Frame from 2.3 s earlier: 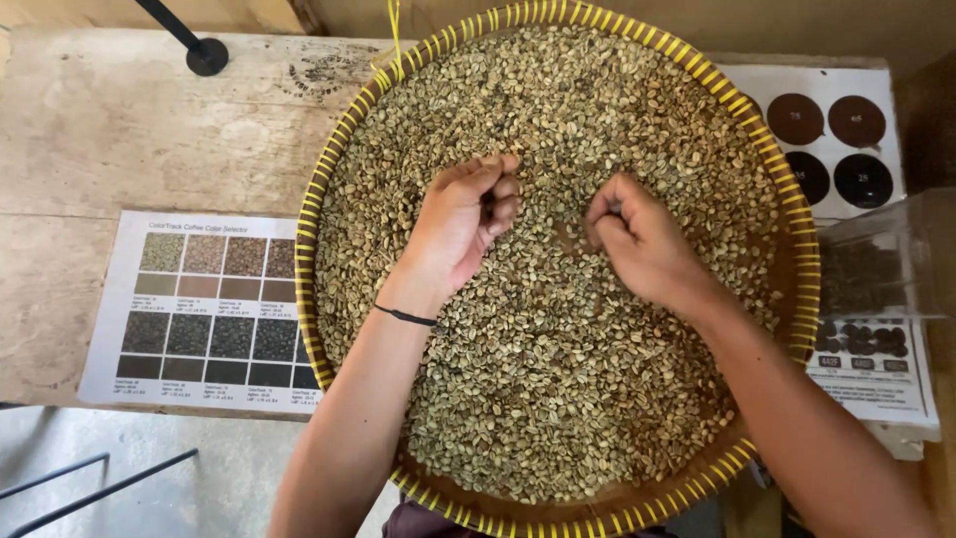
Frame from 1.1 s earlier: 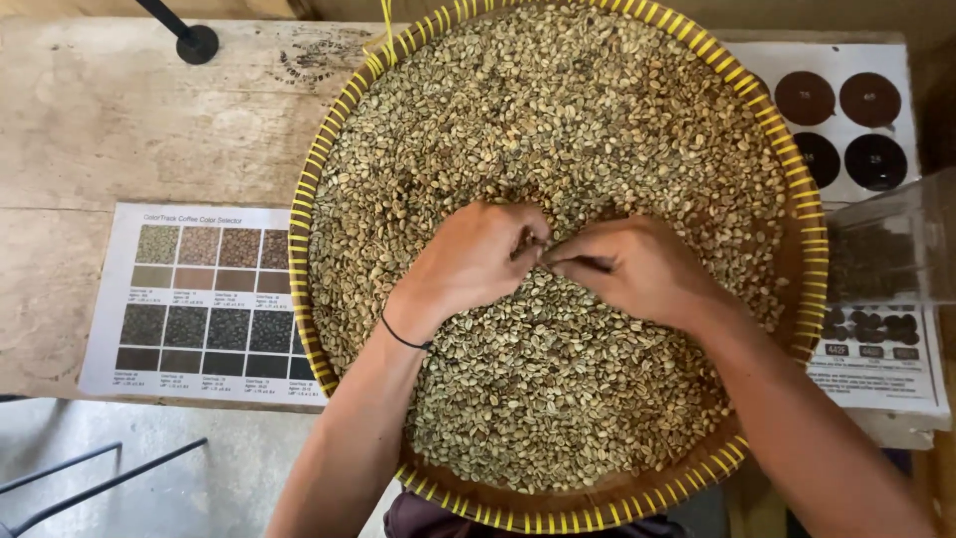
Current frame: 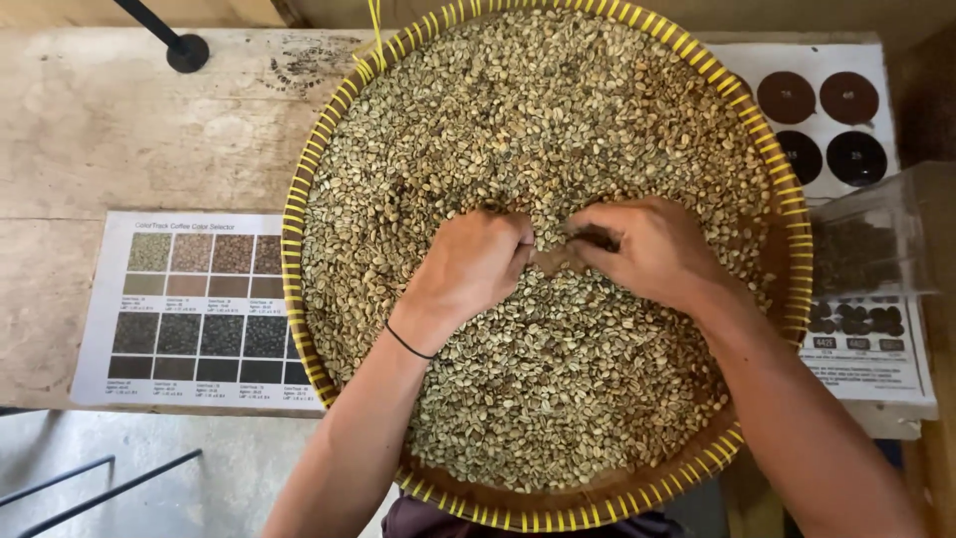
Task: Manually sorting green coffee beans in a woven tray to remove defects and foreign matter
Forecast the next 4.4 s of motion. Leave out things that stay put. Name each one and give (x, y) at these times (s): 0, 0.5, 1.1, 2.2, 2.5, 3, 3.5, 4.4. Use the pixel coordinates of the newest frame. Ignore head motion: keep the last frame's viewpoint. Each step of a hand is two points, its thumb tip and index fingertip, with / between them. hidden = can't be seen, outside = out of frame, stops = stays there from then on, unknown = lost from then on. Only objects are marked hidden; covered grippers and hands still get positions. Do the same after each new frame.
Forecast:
left hand: (517, 259)/(521, 262) (506, 264)/(518, 268) (517, 221)/(527, 222) (526, 183)/(585, 223) (517, 197)/(537, 219) (500, 177)/(509, 227) (490, 183)/(498, 220) (475, 173)/(496, 200)
right hand: (581, 240)/(571, 235) (575, 227)/(561, 217) (579, 242)/(578, 237) (550, 249)/(543, 252) (577, 230)/(556, 243) (558, 248)/(554, 232) (547, 255)/(549, 237) (555, 225)/(551, 221)

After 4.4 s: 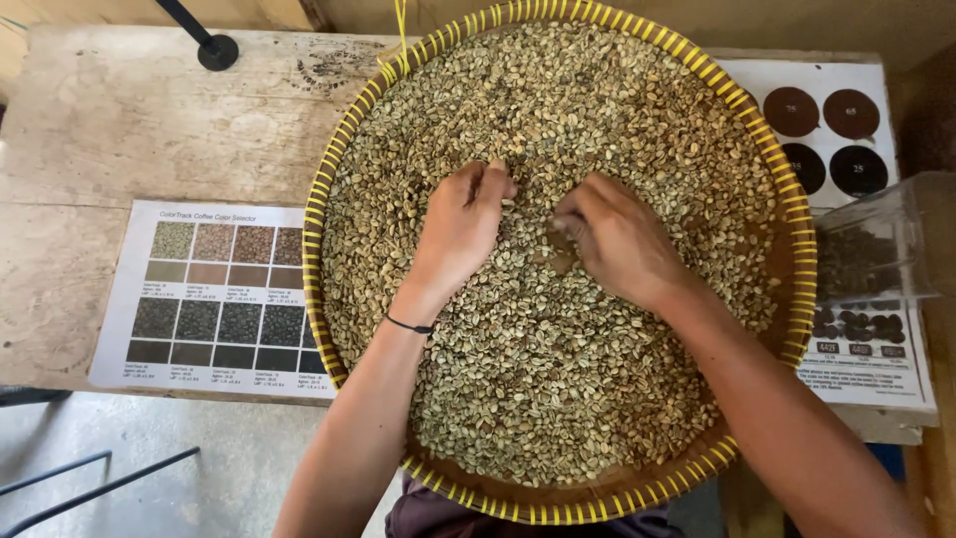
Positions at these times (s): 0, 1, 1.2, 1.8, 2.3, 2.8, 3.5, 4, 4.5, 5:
left hand: (495, 170)/(512, 198) (473, 163)/(482, 197) (506, 198)/(508, 217) (513, 296)/(515, 294) (509, 305)/(514, 293) (489, 300)/(497, 296) (497, 236)/(498, 234) (516, 249)/(530, 249) (529, 261)/(525, 290) (520, 267)/(522, 279)
right hand: (568, 224)/(563, 220) (591, 191)/(576, 153) (635, 182)/(626, 162) (537, 295)/(529, 288) (533, 294)/(526, 287) (544, 280)/(533, 275) (503, 316)/(500, 305) (534, 260)/(533, 255) (551, 317)/(546, 305) (543, 319)/(541, 308)

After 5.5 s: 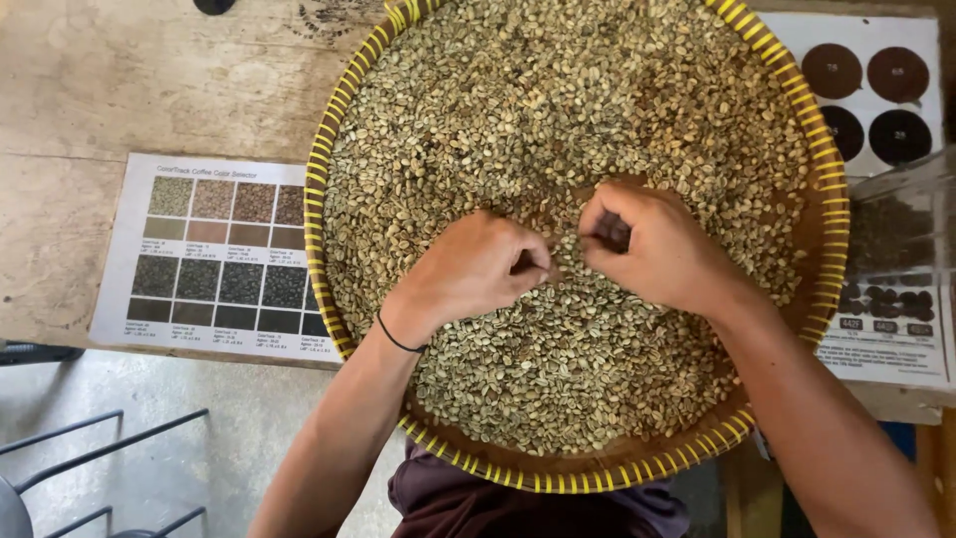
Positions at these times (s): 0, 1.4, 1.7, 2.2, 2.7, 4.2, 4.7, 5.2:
left hand: (542, 278)/(546, 273) (535, 230)/(535, 224) (496, 185)/(520, 187) (539, 193)/(544, 211) (504, 180)/(527, 200) (569, 240)/(572, 241) (583, 257)/(593, 253) (571, 258)/(573, 250)
right hand: (587, 248)/(591, 239) (542, 317)/(540, 317) (533, 326)/(541, 330) (580, 289)/(564, 284) (529, 312)/(525, 307) (689, 171)/(677, 190) (674, 221)/(664, 214) (666, 223)/(663, 215)

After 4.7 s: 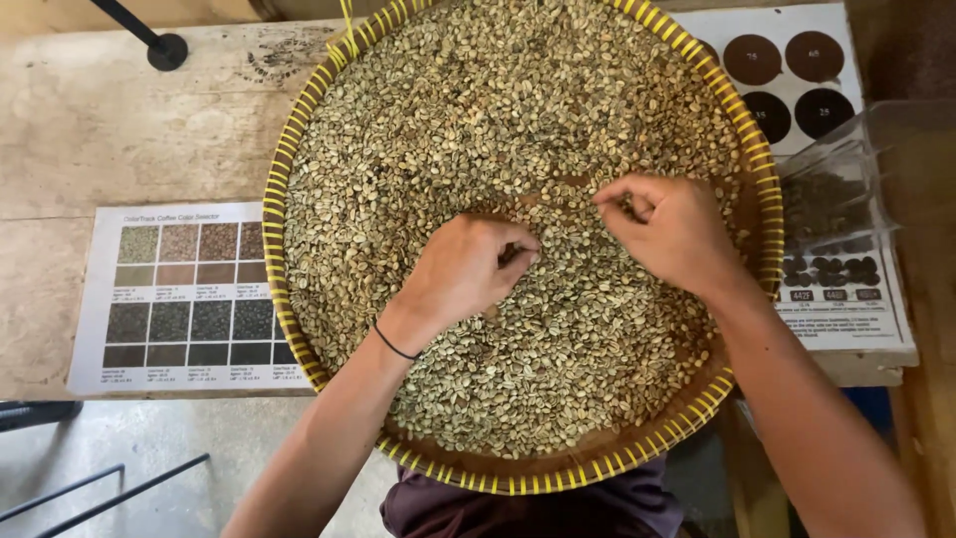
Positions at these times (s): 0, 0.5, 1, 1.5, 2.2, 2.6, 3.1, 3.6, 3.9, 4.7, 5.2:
left hand: (527, 257)/(538, 252) (519, 259)/(521, 252) (485, 197)/(497, 205) (389, 164)/(417, 162) (381, 187)/(399, 177) (389, 179)/(397, 170) (528, 257)/(530, 248) (373, 179)/(372, 174) (397, 175)/(391, 171) (409, 197)/(412, 191) (464, 235)/(470, 227)
right hand: (608, 213)/(599, 208) (603, 216)/(600, 208) (579, 250)/(552, 266) (540, 225)/(529, 231) (474, 243)/(467, 237) (537, 177)/(523, 170) (542, 146)/(536, 115) (517, 204)/(513, 202) (522, 199)/(507, 191) (475, 252)/(463, 240) (530, 193)/(508, 210)

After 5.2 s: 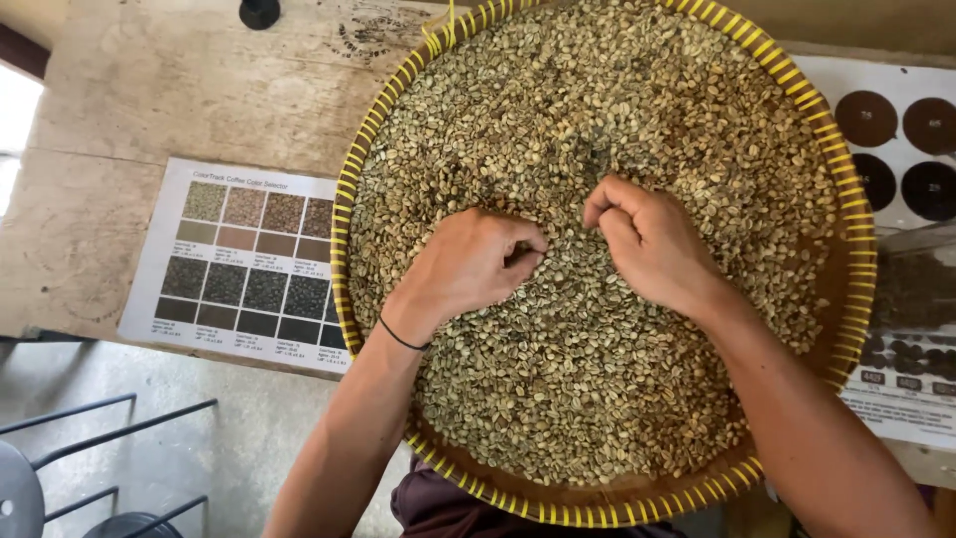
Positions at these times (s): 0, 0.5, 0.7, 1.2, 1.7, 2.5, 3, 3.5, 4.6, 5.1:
left hand: (536, 253)/(543, 245) (545, 261)/(548, 258) (538, 258)/(540, 259) (498, 181)/(501, 193) (521, 208)/(541, 212) (552, 333)/(565, 321) (544, 281)/(549, 274) (552, 274)/(556, 267) (525, 238)/(530, 232) (471, 202)/(460, 185)
right hand: (618, 225)/(589, 238) (615, 221)/(614, 229) (591, 258)/(576, 256) (528, 335)/(520, 337) (580, 307)/(558, 304) (600, 292)/(580, 275) (627, 261)/(599, 275) (613, 268)/(594, 270) (634, 223)/(629, 200) (642, 252)/(630, 239)

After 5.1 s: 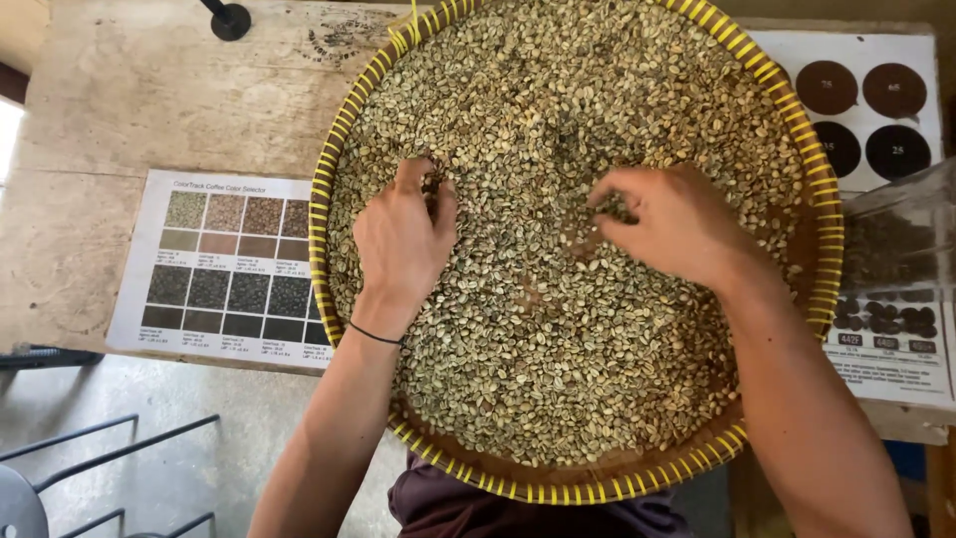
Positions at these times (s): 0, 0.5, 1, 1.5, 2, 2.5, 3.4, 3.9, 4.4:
left hand: (442, 191)/(431, 176) (476, 214)/(476, 197) (485, 319)/(495, 309) (478, 283)/(479, 282) (438, 209)/(447, 208) (423, 224)/(448, 223) (446, 267)/(459, 265) (443, 265)/(452, 266) (456, 235)/(464, 237)
right hand: (611, 229)/(600, 217) (548, 263)/(537, 262) (545, 248)/(539, 245) (544, 241)/(538, 240) (526, 257)/(514, 251) (503, 256)/(487, 251) (536, 237)/(512, 237) (530, 224)/(526, 227) (533, 226)/(527, 228)

